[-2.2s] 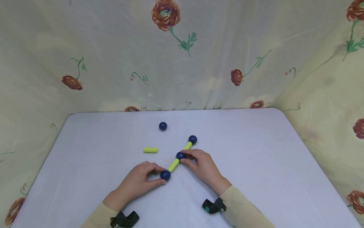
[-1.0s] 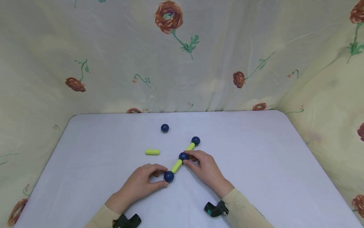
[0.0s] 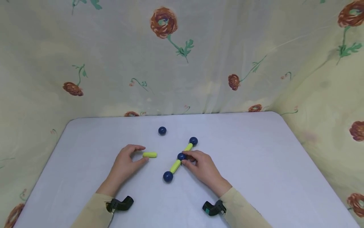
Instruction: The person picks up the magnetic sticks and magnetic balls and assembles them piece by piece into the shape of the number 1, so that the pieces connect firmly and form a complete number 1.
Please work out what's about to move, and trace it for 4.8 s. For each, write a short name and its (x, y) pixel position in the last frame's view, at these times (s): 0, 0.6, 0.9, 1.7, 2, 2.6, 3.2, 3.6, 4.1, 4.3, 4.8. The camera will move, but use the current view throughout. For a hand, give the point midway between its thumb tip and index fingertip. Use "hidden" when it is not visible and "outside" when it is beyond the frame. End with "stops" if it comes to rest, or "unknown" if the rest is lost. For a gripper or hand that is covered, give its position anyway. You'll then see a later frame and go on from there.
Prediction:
chain of blue magnetic balls and yellow-green sticks: (181, 157) (183, 152) (184, 149) (185, 145) stops
yellow-green magnetic stick: (150, 155) (150, 155) (150, 155) (149, 156) (148, 156) (146, 155) (154, 166) (159, 171) (162, 171) stops
left hand: (152, 151) (154, 153) (154, 153) (153, 153) (154, 153) (152, 154) (160, 164) (164, 168) (167, 169) stops
right hand: (186, 154) (188, 149) (188, 146) (189, 143) stops

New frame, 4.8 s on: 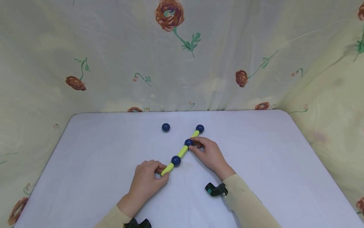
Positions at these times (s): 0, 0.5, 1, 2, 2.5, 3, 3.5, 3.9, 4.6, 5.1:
dark blue magnetic ball: (166, 127) (166, 127) (166, 127) (166, 127) (166, 127) (166, 127) (166, 127) (166, 127) (165, 128) (158, 131)
left hand: (172, 167) (172, 168) (173, 169) (172, 168) (173, 166) (163, 145) (164, 132) (169, 125) (172, 126) (165, 129)

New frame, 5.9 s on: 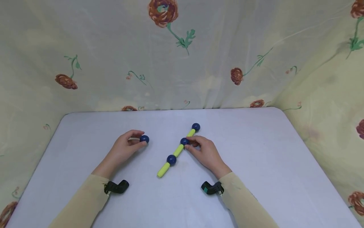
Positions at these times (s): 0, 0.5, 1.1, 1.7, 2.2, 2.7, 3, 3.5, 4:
dark blue magnetic ball: (144, 139) (142, 148) (143, 161) (144, 164) (146, 166) (149, 173) (150, 175) (151, 180) (153, 180)
left hand: (152, 137) (150, 145) (150, 157) (151, 158) (153, 162) (155, 168) (156, 170) (157, 175) (158, 175)

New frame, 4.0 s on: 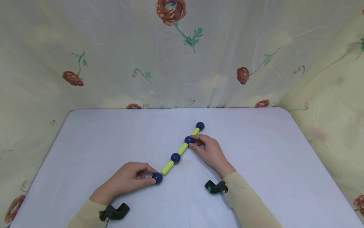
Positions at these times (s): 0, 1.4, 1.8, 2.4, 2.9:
chain of blue magnetic balls and yellow-green sticks: (188, 141) (184, 146) (178, 151) (175, 151) hidden
yellow-green magnetic stick: (168, 168) (173, 181) (175, 189) (177, 188) hidden
dark blue magnetic ball: (157, 178) (168, 195) (173, 205) (176, 205) hidden
left hand: (162, 174) (173, 191) (178, 199) (180, 199) unknown
right hand: (193, 139) (190, 145) (184, 148) (182, 147) unknown

